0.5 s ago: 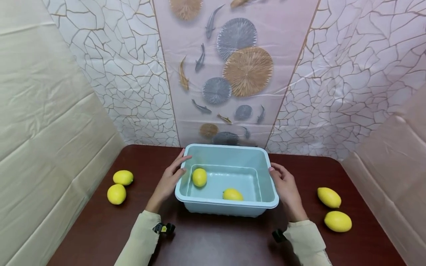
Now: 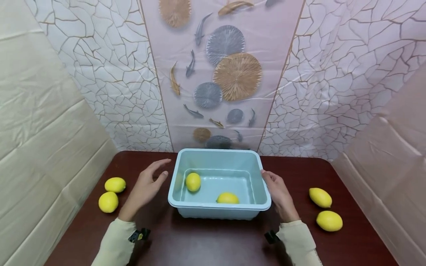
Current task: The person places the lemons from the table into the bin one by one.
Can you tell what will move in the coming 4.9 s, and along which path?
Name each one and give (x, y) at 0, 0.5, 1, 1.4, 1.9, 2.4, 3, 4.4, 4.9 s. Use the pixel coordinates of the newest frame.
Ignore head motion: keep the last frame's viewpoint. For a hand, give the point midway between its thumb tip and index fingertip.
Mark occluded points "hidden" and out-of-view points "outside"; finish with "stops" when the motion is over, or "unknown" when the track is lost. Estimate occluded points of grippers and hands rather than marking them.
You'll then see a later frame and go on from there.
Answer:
yellow lemon: (109, 202) (109, 202) (109, 202) (112, 201) (115, 205) (116, 210) (124, 205) outside (177, 261)
left hand: (174, 166) (151, 173) (132, 192) (126, 198) (127, 203) (130, 209) (140, 200) outside (192, 265)

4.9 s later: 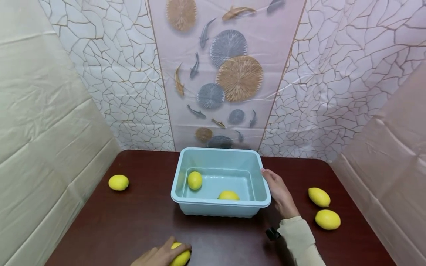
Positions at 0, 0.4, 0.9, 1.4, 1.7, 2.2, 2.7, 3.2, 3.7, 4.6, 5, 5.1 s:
yellow lemon: (180, 254) (180, 244) (179, 232) (174, 206) (178, 194) (189, 181) (196, 184) (203, 190) (201, 195) stops
left hand: (194, 260) (193, 245) (190, 231) (186, 204) (188, 192) (198, 180) (206, 185) (209, 191) (207, 192) (209, 187) (195, 172) (188, 169)

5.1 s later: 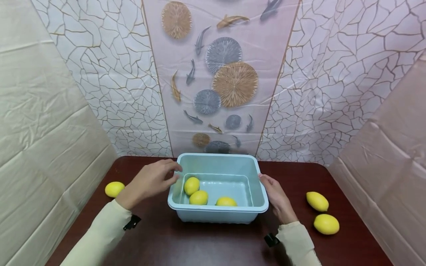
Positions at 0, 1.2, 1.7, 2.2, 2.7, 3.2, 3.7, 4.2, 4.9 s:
yellow lemon: (114, 189) (114, 189) (122, 190) (126, 190) (129, 189) (132, 183) (146, 176) (153, 171) (172, 168)
left hand: (185, 174) (138, 182) (132, 188) (136, 189) (140, 188) (146, 177) (156, 172) (161, 169) (183, 168)

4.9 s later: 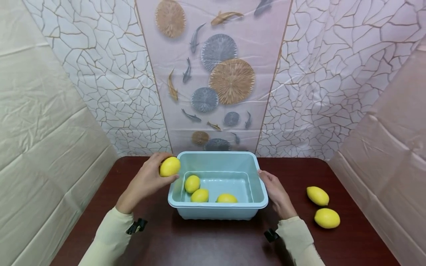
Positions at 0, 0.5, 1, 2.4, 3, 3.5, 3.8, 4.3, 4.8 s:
yellow lemon: (170, 167) (189, 168) (198, 172) (206, 186) (206, 192) stops
left hand: (181, 166) (199, 169) (207, 174) (212, 185) (215, 181) (203, 168) (192, 164) (179, 163) (181, 167)

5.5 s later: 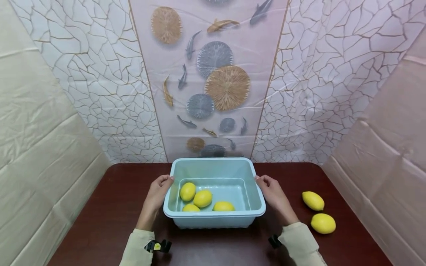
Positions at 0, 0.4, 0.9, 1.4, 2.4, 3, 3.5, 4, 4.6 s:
yellow lemon: (313, 201) (313, 201) (313, 201) (310, 201) (306, 201) (299, 204) (296, 197) (288, 184) (272, 176)
right hand: (259, 180) (273, 180) (302, 187) unknown

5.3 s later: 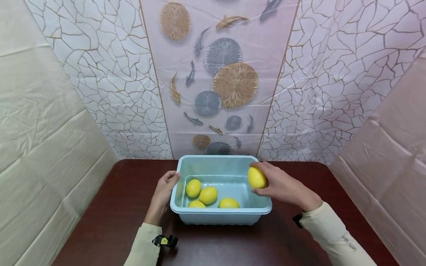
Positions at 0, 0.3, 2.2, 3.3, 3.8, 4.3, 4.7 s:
yellow lemon: (257, 178) (251, 180) (245, 205) stops

